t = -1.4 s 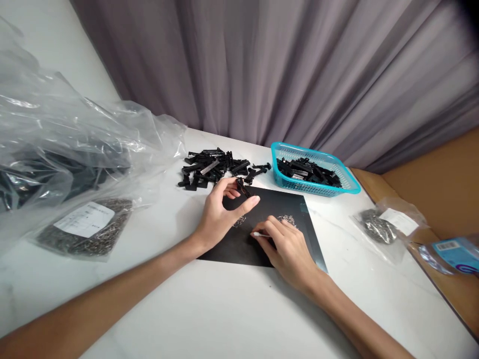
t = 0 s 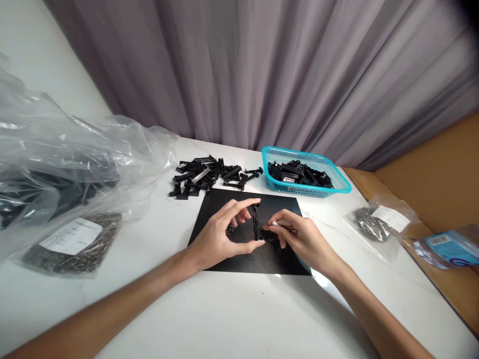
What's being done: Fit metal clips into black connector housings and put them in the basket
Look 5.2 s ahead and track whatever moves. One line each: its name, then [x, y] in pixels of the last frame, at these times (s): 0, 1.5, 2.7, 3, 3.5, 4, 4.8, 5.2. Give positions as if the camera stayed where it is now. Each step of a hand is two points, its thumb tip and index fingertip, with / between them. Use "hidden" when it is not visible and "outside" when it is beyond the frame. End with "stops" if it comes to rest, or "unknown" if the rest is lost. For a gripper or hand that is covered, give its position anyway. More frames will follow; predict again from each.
black connector housing: [255, 222] [254, 220] [254, 221] [255, 227] [256, 237] [252, 223] [251, 222] [250, 228]
small white-tipped metal tool: [278, 224] [282, 225] [276, 233] [277, 236] [273, 238] [276, 225] [271, 231] [268, 237]
left hand: [260, 242]/[260, 201] [260, 237]/[257, 199] [253, 236]/[258, 203] [254, 239]/[260, 209] [254, 244]/[268, 220] [256, 240]/[255, 206] [257, 239]/[257, 208] [258, 245]/[254, 219]
right hand: [271, 225]/[270, 229] [276, 227]/[267, 224] [260, 238]/[259, 240] [261, 240]/[261, 246] [253, 250]/[261, 250] [274, 229]/[266, 238] [270, 232]/[266, 235] [269, 239]/[264, 242]

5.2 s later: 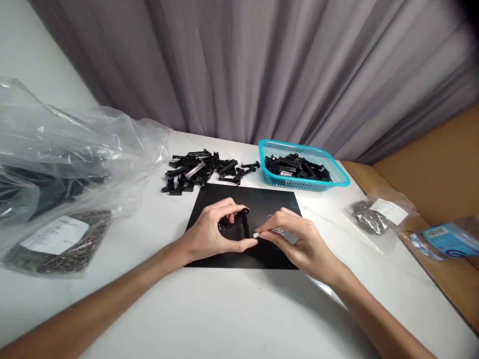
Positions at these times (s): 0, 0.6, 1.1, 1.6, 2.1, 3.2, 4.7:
black connector housing: [245, 224] [247, 222] [258, 198] [320, 165] hidden hidden hidden
black connector housing: [250, 166] [250, 166] [250, 166] [250, 166] [250, 166] [238, 176] [236, 199]
small white-tipped metal tool: [263, 233] [273, 214] [276, 206] hidden hidden hidden [294, 241]
left hand: [254, 241]/[250, 215] [253, 239]/[249, 216] [250, 228]/[245, 192] [235, 206]/[233, 210] [230, 203]/[229, 209] [231, 207]/[231, 215] [232, 195]/[233, 194]
right hand: [264, 235]/[259, 238] [275, 211]/[277, 227] [268, 207]/[283, 219] [330, 166]/[331, 170] [274, 184]/[262, 183] [244, 180]/[237, 174] [273, 233]/[265, 234]

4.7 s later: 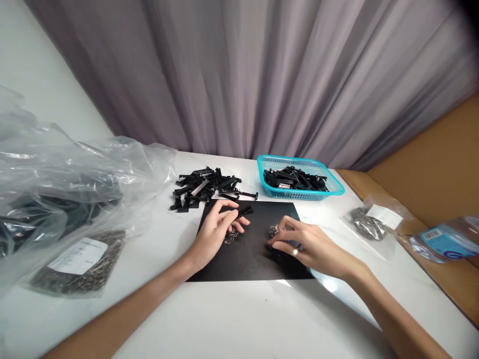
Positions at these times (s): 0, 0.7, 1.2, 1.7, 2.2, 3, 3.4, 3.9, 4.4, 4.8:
black connector housing: [241, 212] [246, 222] [247, 222] [249, 227] [253, 232] [257, 237] [258, 239] [261, 243] [262, 244] [263, 247]
small white-tipped metal tool: [298, 250] [315, 252] [299, 250] [292, 240] [287, 230] [282, 235] [281, 240] [281, 236] [284, 233] [285, 231]
left hand: [238, 210]/[238, 208] [250, 220]/[251, 207] [257, 237]/[249, 208] [259, 241]/[251, 212] [262, 249]/[254, 217] [265, 256]/[261, 221] [264, 258]/[261, 222] [265, 265]/[264, 225] [266, 266]/[265, 225] [268, 269]/[265, 223]
right hand: [277, 244]/[270, 245] [295, 258]/[292, 256] [288, 254]/[288, 255] [288, 242]/[289, 243] [282, 236]/[285, 242] [279, 238]/[280, 242] [272, 240]/[274, 245] [273, 238]/[273, 242] [274, 236]/[278, 237] [275, 232]/[273, 233]

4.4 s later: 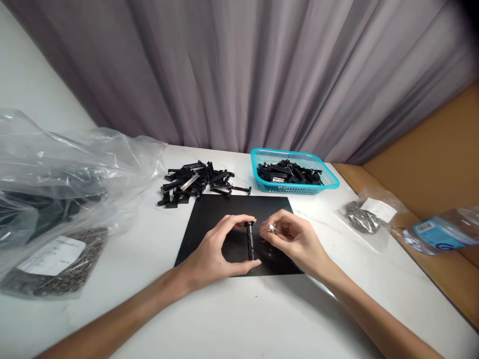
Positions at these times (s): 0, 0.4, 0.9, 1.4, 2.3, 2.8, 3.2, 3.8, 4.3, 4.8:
black connector housing: [251, 241] [252, 244] [253, 247] [254, 250] [255, 251] [252, 248] [253, 247] [256, 255] [255, 250] [254, 254]
small white-tipped metal tool: [275, 229] [276, 227] [272, 235] [274, 236] [271, 239] [272, 239] [273, 227] stops
left hand: [256, 263]/[255, 221] [258, 266]/[255, 220] [257, 268]/[256, 228] [257, 269]/[258, 230] [254, 267]/[259, 233] [257, 271]/[253, 229] [257, 270]/[255, 228] [257, 276]/[261, 239] [259, 274]/[257, 232] [257, 273]/[259, 236]
right hand: [264, 233]/[268, 233] [265, 228]/[264, 230] [264, 234]/[257, 236] [263, 236]/[260, 238] [263, 236]/[256, 239] [260, 238]/[250, 236] [259, 231]/[258, 228] [254, 239]/[259, 231] [263, 230]/[259, 228] [256, 239]/[259, 233]

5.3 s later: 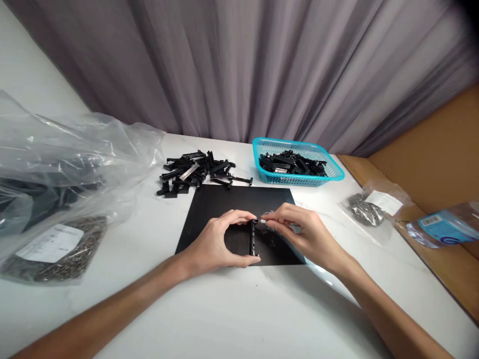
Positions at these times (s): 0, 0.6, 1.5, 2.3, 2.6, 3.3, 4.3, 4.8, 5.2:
black connector housing: [252, 237] [252, 240] [215, 184] [215, 190] [216, 190] [220, 191] [233, 206] [237, 209] [238, 211]
small white-tipped metal tool: [269, 221] [268, 224] hidden [238, 232] [245, 236] [245, 229] [259, 213] [260, 215] [256, 222]
left hand: [258, 260]/[256, 221] [258, 262]/[258, 225] [226, 188]/[213, 178] [230, 197]/[215, 183] [231, 197]/[216, 184] [233, 199]/[218, 185] [242, 222]/[236, 191] [242, 224]/[242, 192] [240, 224]/[245, 193]
right hand: [271, 223]/[262, 223] [267, 225]/[261, 228] [259, 233]/[242, 220] [225, 239]/[227, 218] [235, 237]/[234, 222] [240, 230]/[236, 225] [249, 216]/[252, 218] [248, 218]/[252, 219] [244, 225]/[244, 228]

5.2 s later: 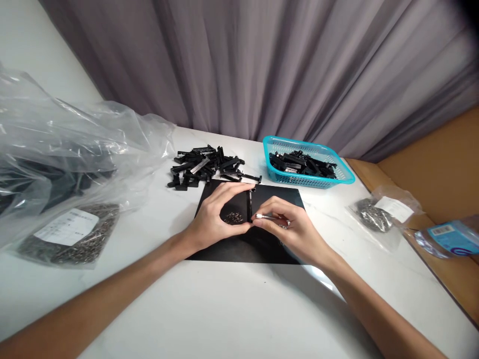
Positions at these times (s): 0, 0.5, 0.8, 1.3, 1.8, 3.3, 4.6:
black connector housing: [249, 205] [250, 207] [251, 210] [251, 216] [253, 210] [252, 212] [250, 214]
small white-tipped metal tool: [267, 217] [268, 218] [269, 221] [267, 222] [271, 214] [267, 228] [265, 217]
left hand: [249, 219]/[257, 188] [250, 219]/[256, 190] [251, 222]/[257, 194] [252, 224]/[261, 199] [257, 228]/[258, 193] [254, 226]/[257, 196] [250, 225]/[253, 197]
right hand: [255, 220]/[255, 223] [254, 222]/[254, 224] [257, 226]/[256, 229] [253, 232]/[259, 229] [272, 215]/[263, 218] [268, 230]/[264, 232] [253, 222]/[254, 229]

